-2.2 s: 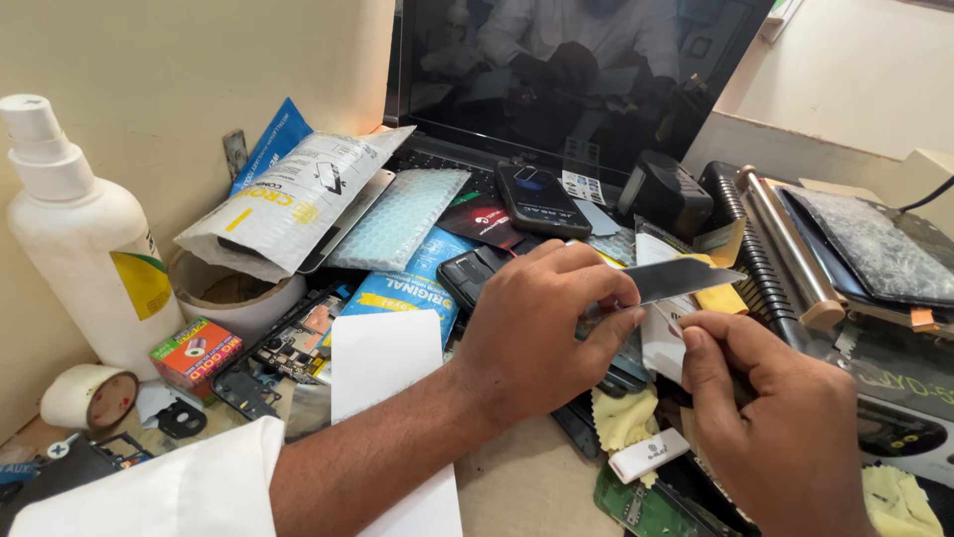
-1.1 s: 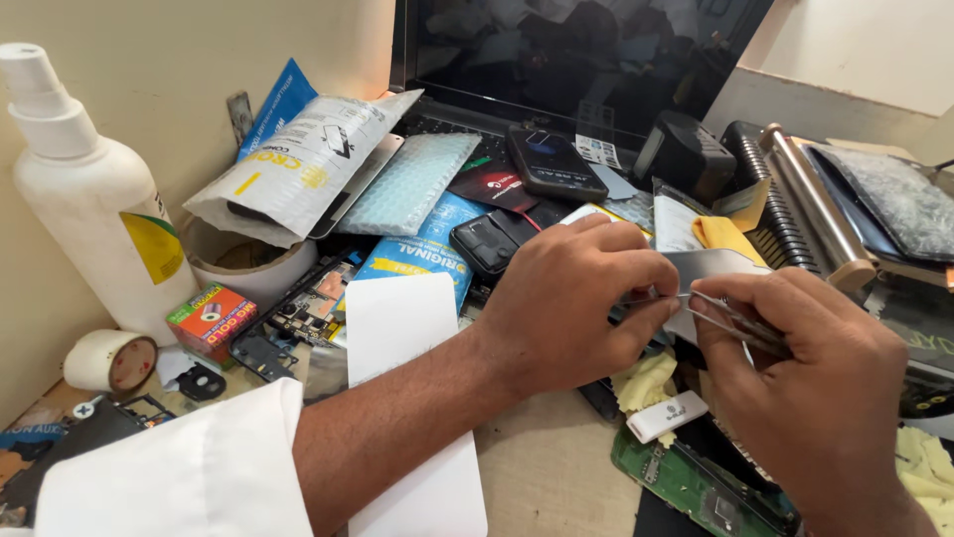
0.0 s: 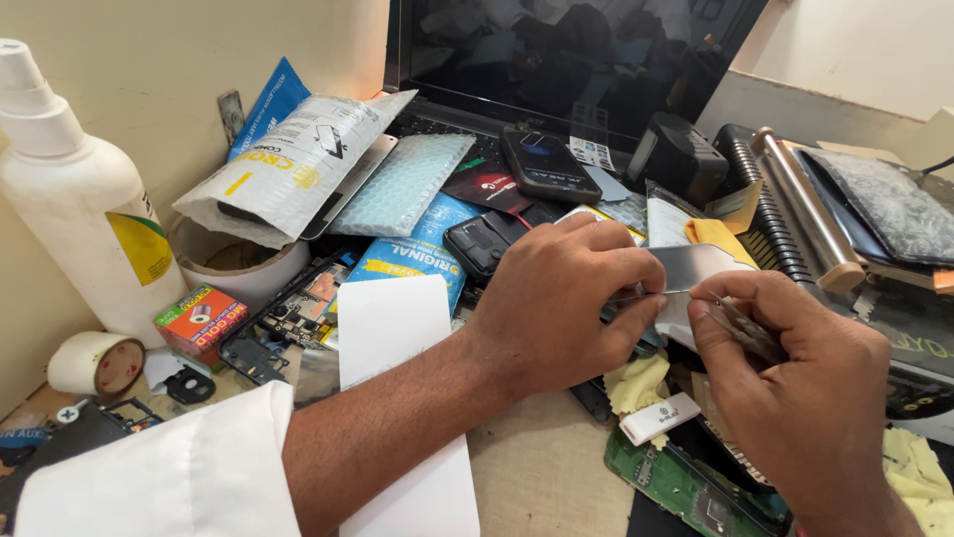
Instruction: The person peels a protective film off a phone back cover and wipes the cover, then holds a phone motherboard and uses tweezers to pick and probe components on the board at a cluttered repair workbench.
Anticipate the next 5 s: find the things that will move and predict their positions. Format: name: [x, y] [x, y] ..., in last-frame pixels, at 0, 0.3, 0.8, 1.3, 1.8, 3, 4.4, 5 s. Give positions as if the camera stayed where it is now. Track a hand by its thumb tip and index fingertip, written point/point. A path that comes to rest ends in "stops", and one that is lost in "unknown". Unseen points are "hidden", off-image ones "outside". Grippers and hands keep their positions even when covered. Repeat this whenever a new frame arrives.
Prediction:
thin phone-sized film sheet, yellow on one side and grey on the other: [671, 270] [660, 260] [651, 244] [647, 245] [650, 245] [656, 245] [673, 273] [670, 277]
metal tweezers: [753, 334] [723, 342] [708, 329] [732, 332] [720, 310] [711, 310] [742, 324] [738, 333]
left hand: [652, 307]/[644, 297] [637, 300]/[630, 290] [633, 288]/[622, 277] [631, 285]/[620, 275] [634, 284]/[623, 273] [635, 282]/[624, 271] [659, 309]/[657, 297] [655, 318]/[656, 300]
right hand: [702, 305]/[707, 292] [680, 328]/[699, 309] [681, 320]/[698, 299] [694, 314]/[705, 294] [702, 302]/[702, 281] [705, 303]/[710, 295] [697, 301]/[709, 277] [692, 315]/[707, 289]

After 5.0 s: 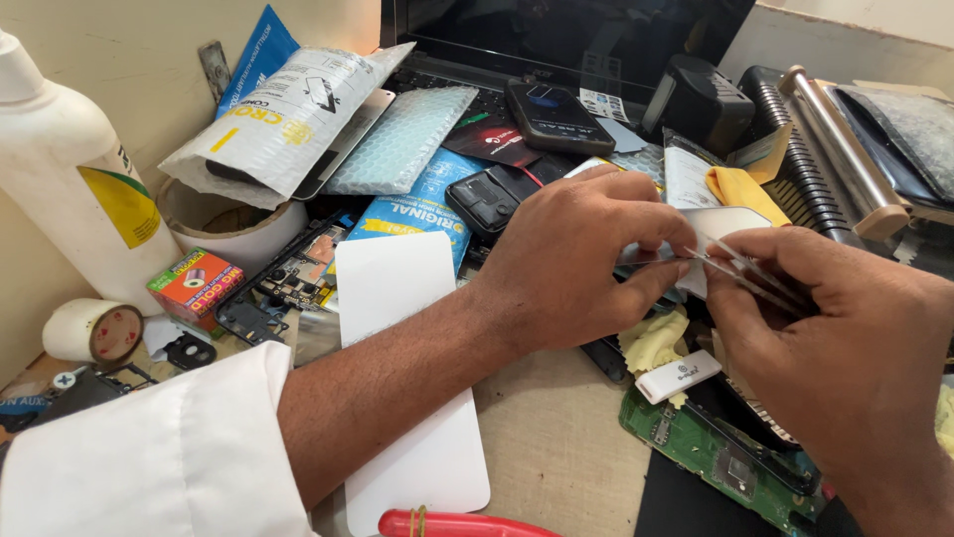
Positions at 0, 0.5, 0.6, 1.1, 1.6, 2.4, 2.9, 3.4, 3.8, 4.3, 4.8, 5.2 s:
thin phone-sized film sheet, yellow on one side and grey on the other: [696, 230] [693, 230] [692, 230] [690, 229] [685, 227] [687, 225] [665, 207] [657, 194] [659, 194] [665, 200] [670, 202] [671, 207]
metal tweezers: [768, 285] [760, 283] [760, 282] [755, 283] [748, 282] [755, 283] [685, 319] [719, 295] [737, 292] [742, 275] [741, 274] [733, 275]
left hand: [680, 272]/[682, 254] [679, 272]/[679, 258] [678, 272]/[678, 257] [675, 275]/[672, 260] [667, 274]/[663, 263] [660, 274]/[657, 263] [649, 261]/[647, 249] [637, 248]/[633, 240] [640, 237]/[643, 231] [647, 238]/[647, 233] [649, 239]/[649, 236] [650, 253]/[649, 243]
right hand: [720, 268]/[735, 240] [715, 267]/[729, 244] [715, 267]/[726, 247] [711, 272]/[719, 247] [706, 272]/[713, 251] [714, 271]/[732, 254] [672, 325]/[690, 308] [691, 289]/[701, 258] [706, 277]/[711, 254] [717, 272]/[710, 246] [732, 269]/[720, 260] [700, 276]/[718, 225]

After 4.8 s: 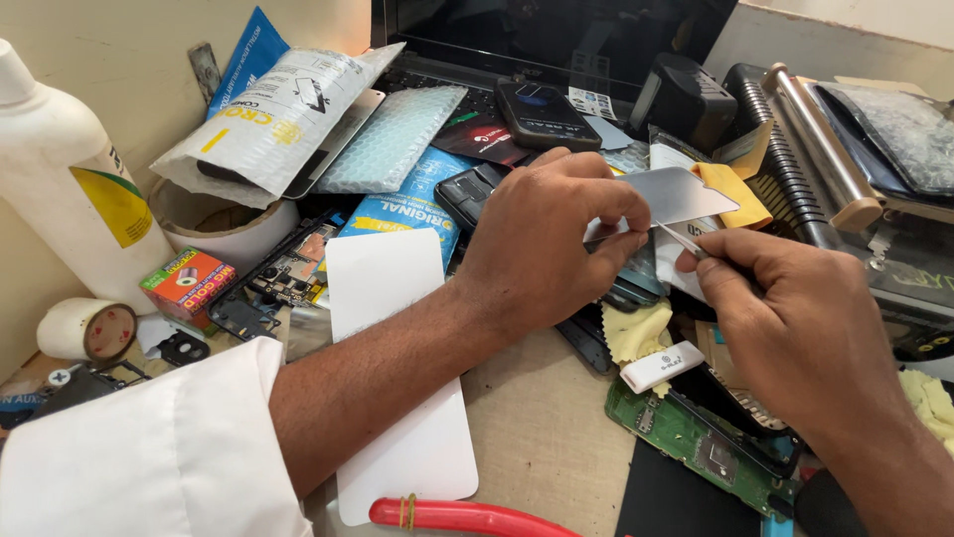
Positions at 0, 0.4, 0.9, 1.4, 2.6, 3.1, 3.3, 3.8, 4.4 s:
thin phone-sized film sheet, yellow on one side and grey on the other: [653, 200] [654, 205] [663, 220] [664, 218] [627, 234] [661, 278] [653, 204] [660, 270] [575, 149]
metal tweezers: [723, 268] [715, 270] [720, 268] [745, 284] [728, 306] [797, 317] [823, 305] [817, 349] [835, 344]
left hand: [634, 236]/[633, 232] [635, 249]/[633, 239] [638, 263]/[644, 258] [642, 260]/[640, 247] [598, 238]/[620, 210] [627, 285]/[634, 210] [620, 206]/[627, 137] [634, 308]/[655, 283] [615, 195]/[613, 222]
right hand: [714, 264]/[703, 256] [683, 271]/[700, 221] [689, 263]/[695, 242] [707, 273]/[722, 257] [698, 281]/[686, 252] [720, 293]/[705, 274] [753, 285]/[739, 265] [718, 314]/[719, 290] [772, 343]/[732, 350]

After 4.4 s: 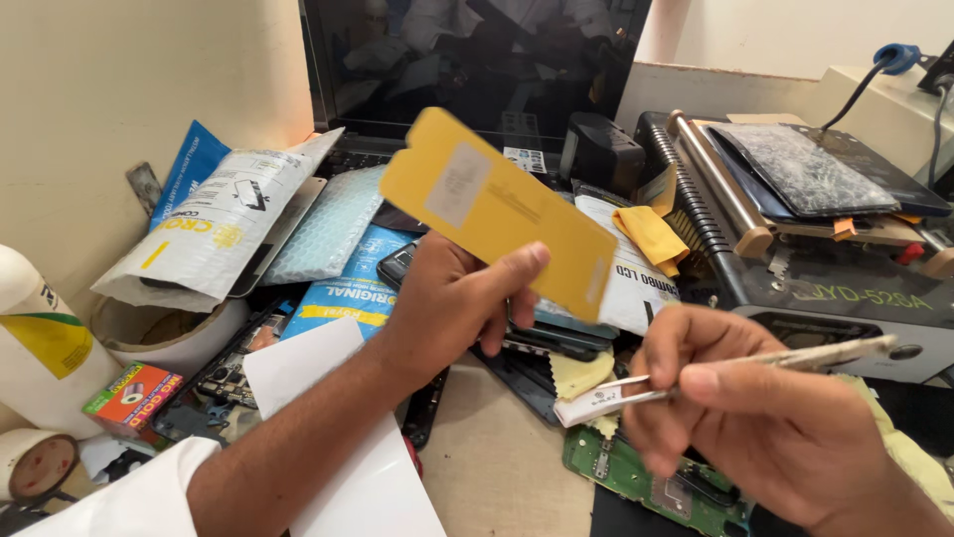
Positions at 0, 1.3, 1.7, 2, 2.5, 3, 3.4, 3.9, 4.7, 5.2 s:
thin phone-sized film sheet, yellow on one side and grey on the other: [504, 213] [505, 266] [495, 277] [508, 283] [512, 371] [479, 332] [479, 458] [485, 442] stops
metal tweezers: [745, 368] [664, 432] [685, 378] [699, 392] [693, 391] [713, 382] [561, 436] [572, 439] [686, 438] [671, 433]
left hand: [545, 251]/[551, 273] [546, 311]/[548, 312] [565, 312]/[572, 323] [497, 230]/[539, 284] [393, 159]/[466, 203] [440, 165]/[500, 237] [506, 187]/[567, 276] [575, 246]/[582, 317] [591, 263]/[590, 325] [600, 292]/[555, 349]
right hand: [693, 375]/[664, 385] [584, 383]/[619, 363] [576, 375]/[632, 300] [601, 368]/[638, 316] [620, 429]/[622, 376] [668, 323]/[636, 344] [539, 479]/[527, 411] [561, 461]/[533, 423] [597, 454]/[587, 438] [583, 474]/[584, 459]

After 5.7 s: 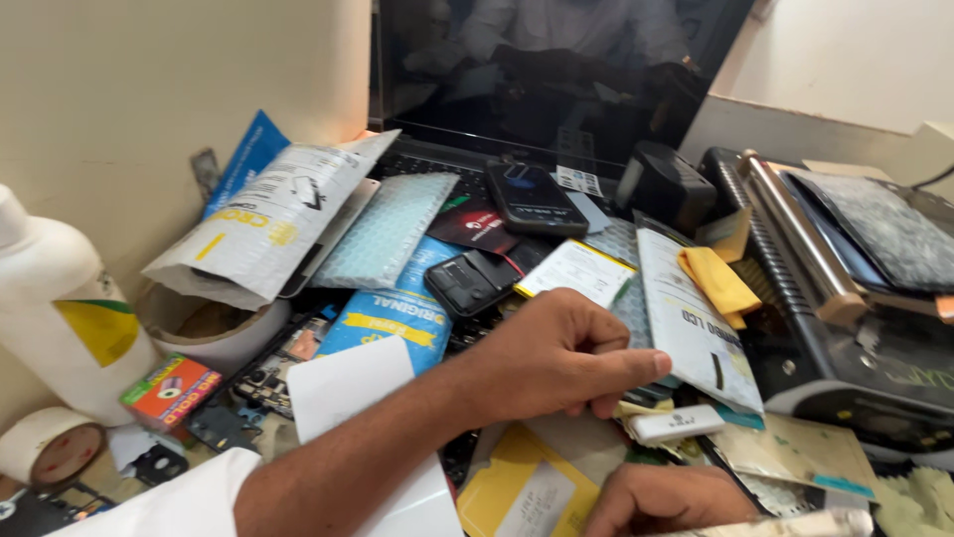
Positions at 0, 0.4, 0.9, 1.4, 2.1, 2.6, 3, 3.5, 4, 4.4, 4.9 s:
metal tweezers: [768, 528] [574, 459] [535, 456] [652, 457] [714, 495] [709, 491] [710, 491] [713, 490] [716, 478] [714, 478] [718, 494]
left hand: [660, 365]/[593, 404] [650, 362]/[593, 406] [587, 281]/[556, 342] [624, 285]/[584, 336] [626, 320]/[559, 356] [628, 325]/[563, 365] [628, 326]/[561, 365] [627, 327]/[561, 363] [628, 329]/[562, 362] [635, 337]/[577, 366] [614, 434]/[573, 432]
right hand: [590, 536]/[596, 534] [572, 515]/[576, 491] [550, 485]/[545, 468] [642, 462]/[619, 433] [627, 512]/[623, 501] [619, 517]/[631, 508] [615, 514]/[621, 504] [625, 519]/[633, 514] [626, 506]/[634, 498] [626, 505]/[628, 499] [621, 511]/[625, 499]

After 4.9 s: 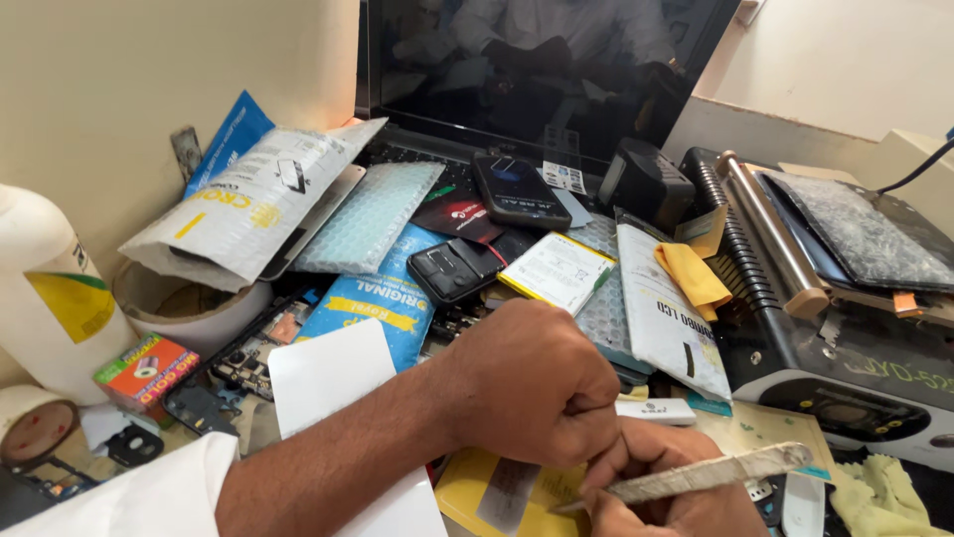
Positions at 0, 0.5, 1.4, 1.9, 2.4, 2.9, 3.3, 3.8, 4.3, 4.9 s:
metal tweezers: [686, 479] [685, 471] [689, 482] [702, 475] [703, 483] [726, 495] [591, 481] [600, 513] [596, 511] [607, 498]
left hand: [589, 418]/[549, 417] [587, 406]/[542, 409] [590, 414]/[552, 414] [590, 411]/[549, 411] [594, 406]/[547, 408] [595, 404]/[542, 405] [596, 392]/[541, 399] [594, 387]/[544, 393] [596, 383]/[536, 393] [598, 379]/[537, 390]
right hand: [594, 496]/[598, 485] [597, 493]/[604, 485] [589, 498]/[599, 494] [610, 505]/[617, 512] [612, 504]/[609, 508] [628, 504]/[611, 512] [591, 520]/[584, 495] [584, 518]/[569, 452] [575, 515]/[575, 480] [577, 516]/[578, 465]

